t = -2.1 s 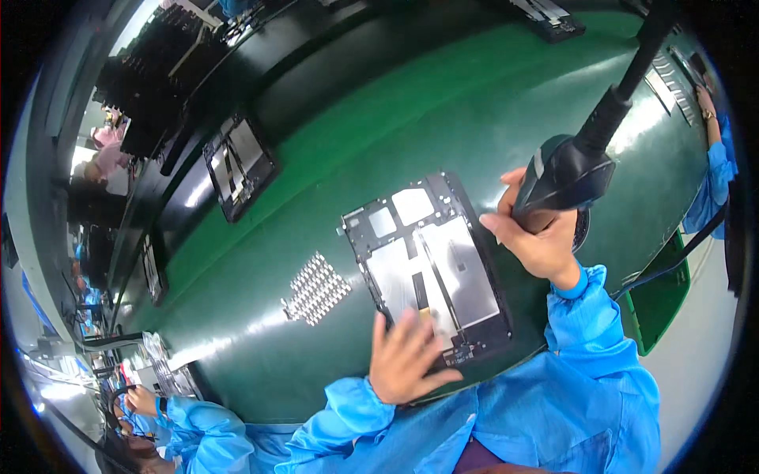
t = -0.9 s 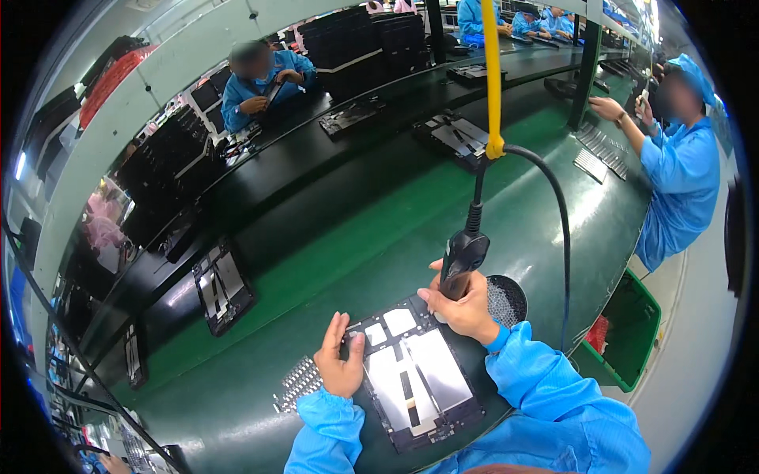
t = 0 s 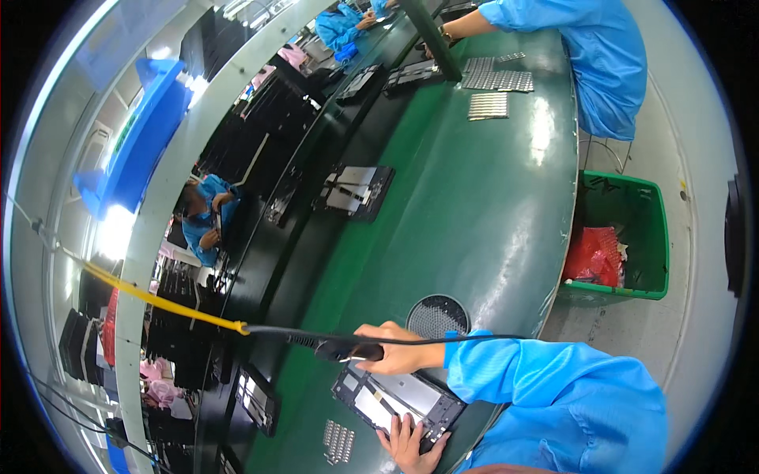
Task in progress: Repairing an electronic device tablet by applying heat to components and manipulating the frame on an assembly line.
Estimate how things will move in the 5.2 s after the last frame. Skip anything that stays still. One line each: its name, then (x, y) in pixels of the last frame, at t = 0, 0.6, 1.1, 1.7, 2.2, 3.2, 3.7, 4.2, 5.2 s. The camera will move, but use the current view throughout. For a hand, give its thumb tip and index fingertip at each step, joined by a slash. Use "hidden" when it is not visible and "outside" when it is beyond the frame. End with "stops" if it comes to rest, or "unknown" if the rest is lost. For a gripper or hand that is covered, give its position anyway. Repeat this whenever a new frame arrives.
black corded electric screwdriver: (352, 352) (345, 363) (371, 344) (392, 302) (379, 310) (357, 342) (399, 271) stops
open black tablet with silver panels: (397, 401) (395, 408) (402, 393) (404, 384) (396, 394) stops
left hand: (446, 435)/(420, 420) (444, 434)/(417, 420) (455, 424)/(430, 414) (466, 418)/(444, 402) (455, 425)/(430, 410) (329, 443)/(322, 441) (348, 424)/(343, 428) (378, 393)/(371, 391) (352, 413)/(348, 408)
right hand: (360, 365)/(354, 343) (356, 379)/(349, 352) (369, 367)/(365, 348) (381, 336)/(381, 311) (371, 337)/(368, 314) (358, 380)/(353, 347) (374, 308)/(379, 284) stops

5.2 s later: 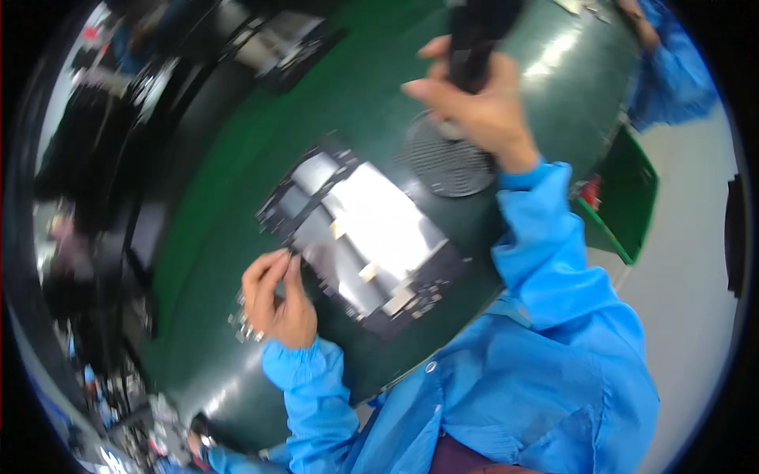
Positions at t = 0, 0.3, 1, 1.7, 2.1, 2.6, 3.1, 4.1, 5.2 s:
black corded electric screwdriver: (474, 47) (509, 46) (489, 53) (236, 209) (230, 217) (244, 209) (242, 204) (247, 185) (461, 65)
open black tablet with silver panels: (359, 237) (359, 237) (359, 237) (359, 237) (359, 237) (359, 237) (359, 237) (359, 237) (376, 235)
left hand: (291, 261)/(286, 252) (294, 262)/(291, 257) (310, 240)/(306, 238) (320, 237)/(275, 194) (321, 239)/(279, 194) (320, 231)/(274, 189) (320, 228)/(277, 186) (322, 241)/(279, 195) (289, 243)/(262, 205)
right hand: (411, 88)/(428, 56) (443, 79)/(450, 42) (413, 92)/(422, 41) (230, 266)/(205, 227) (225, 266)/(213, 219) (246, 266)/(224, 237) (246, 266)/(215, 234) (211, 253)/(199, 116) (393, 103)/(405, 60)

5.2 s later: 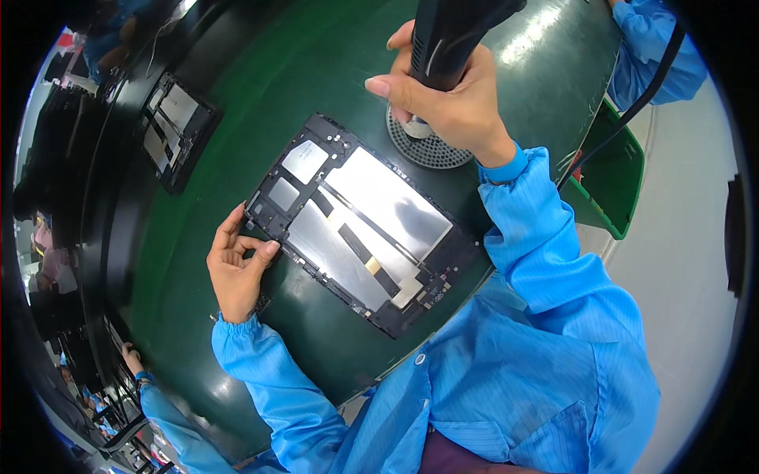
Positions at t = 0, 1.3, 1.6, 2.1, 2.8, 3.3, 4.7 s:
black corded electric screwdriver: (445, 47) (206, 210) (215, 235) (261, 203) (427, 98) (349, 113) (322, 108)
open black tablet with silver panels: (362, 225) hidden (301, 299) (295, 309) (358, 239) (190, 114) (180, 144)
open black tablet with silver panels: (178, 128) (178, 128) (178, 128) (178, 128) (178, 128) (178, 128) (193, 256)
right hand: (375, 88)/(387, 44) (220, 255)/(187, 220) (229, 275)/(197, 253) (220, 207)/(193, 155) (333, 103)/(360, 37) (305, 181)/(312, 147) (311, 175)/(321, 137)

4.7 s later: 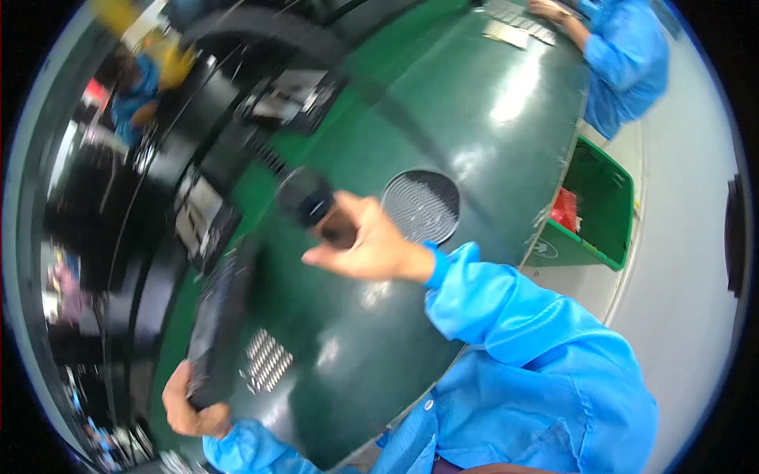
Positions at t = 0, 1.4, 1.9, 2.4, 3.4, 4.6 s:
black corded electric screwdriver: (318, 207) (377, 160) (382, 148) (414, 136) (421, 134) (253, 273)
open black tablet with silver panels: (223, 320) (355, 305) stops
left hand: (203, 374)/(182, 367) (263, 360)/(247, 354) (258, 362)/(249, 361) (298, 351)/(293, 359) (310, 349)/(304, 343) (314, 298)/(274, 256)
right hand: (314, 259)/(319, 230) (342, 210)/(345, 180) (335, 206)/(333, 155) (368, 164)/(380, 133) (379, 166)/(377, 129) (246, 331)/(224, 294)

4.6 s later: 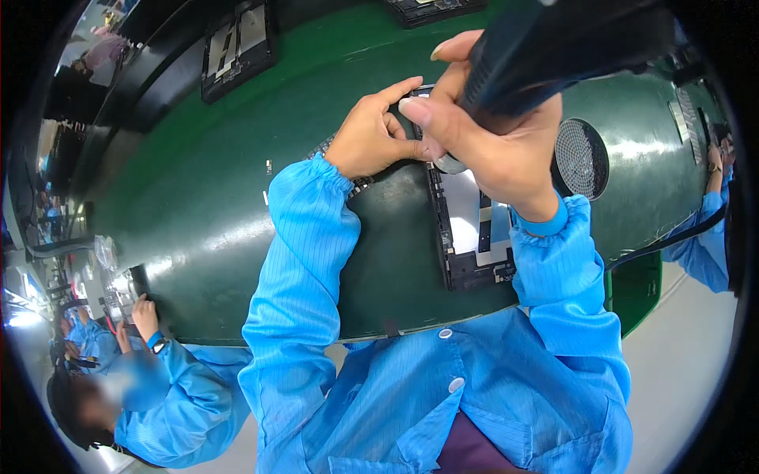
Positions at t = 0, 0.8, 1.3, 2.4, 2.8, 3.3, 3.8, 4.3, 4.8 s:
black corded electric screwdriver: (534, 65) (500, 67) (574, 70) (619, 95) (669, 120) (540, 59) (544, 59) (541, 60) (498, 51)
left hand: (427, 145)/(418, 76) (428, 146)/(422, 82) (435, 156)/(420, 86) (417, 158)/(407, 84) (420, 155)/(411, 86) (429, 148)/(418, 88) (431, 148)/(419, 90) (433, 146)/(423, 89) (424, 140)/(420, 90)
right hand: (418, 107)/(443, 46) (401, 118)/(417, 77) (476, 85)/(499, 29) (574, 83)/(592, 76) (619, 95)/(639, 72) (450, 86)/(467, 42) (454, 84)/(472, 42) (442, 86)/(464, 38) (401, 92)/(417, 48)

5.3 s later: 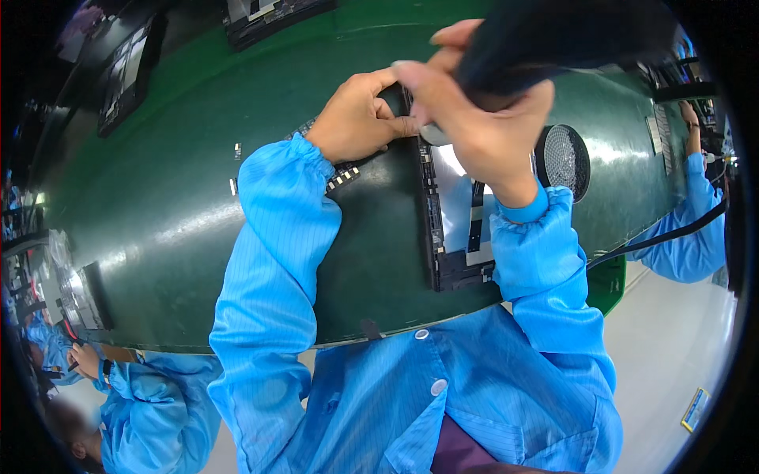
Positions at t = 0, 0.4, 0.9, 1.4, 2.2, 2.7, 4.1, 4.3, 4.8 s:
black corded electric screwdriver: (534, 50) (648, 142) (645, 140) (572, 114) (539, 83) (581, 89) (589, 93) (590, 89) (592, 97)
open black tablet with silver panels: (468, 187) (468, 187) (467, 144) outside stops
open black tablet with silver panels: (276, 17) (276, 17) (276, 17) outside outside (495, 161) (458, 163) stops
sheet of small metal clips: (334, 166) (334, 166) (334, 166) (334, 166) (334, 166) (334, 166) (334, 166) (317, 162) (332, 201)
left hand: (422, 128)/(424, 78) (424, 120)/(412, 56) (446, 249)/(462, 230) (281, 44)/(297, 5) (139, 8)/outside (415, 253)/(460, 213) (304, 184)/(300, 166) (306, 159)/(276, 133) (306, 173)/(290, 139)
right hand: (409, 75)/(435, 35) (623, 103)/(638, 87) (603, 120)/(611, 104) (531, 130)/(549, 101) (533, 119)/(543, 90) (559, 115)/(574, 95) (569, 84)/(589, 80) (553, 82)/(569, 71) (552, 85)/(570, 71)

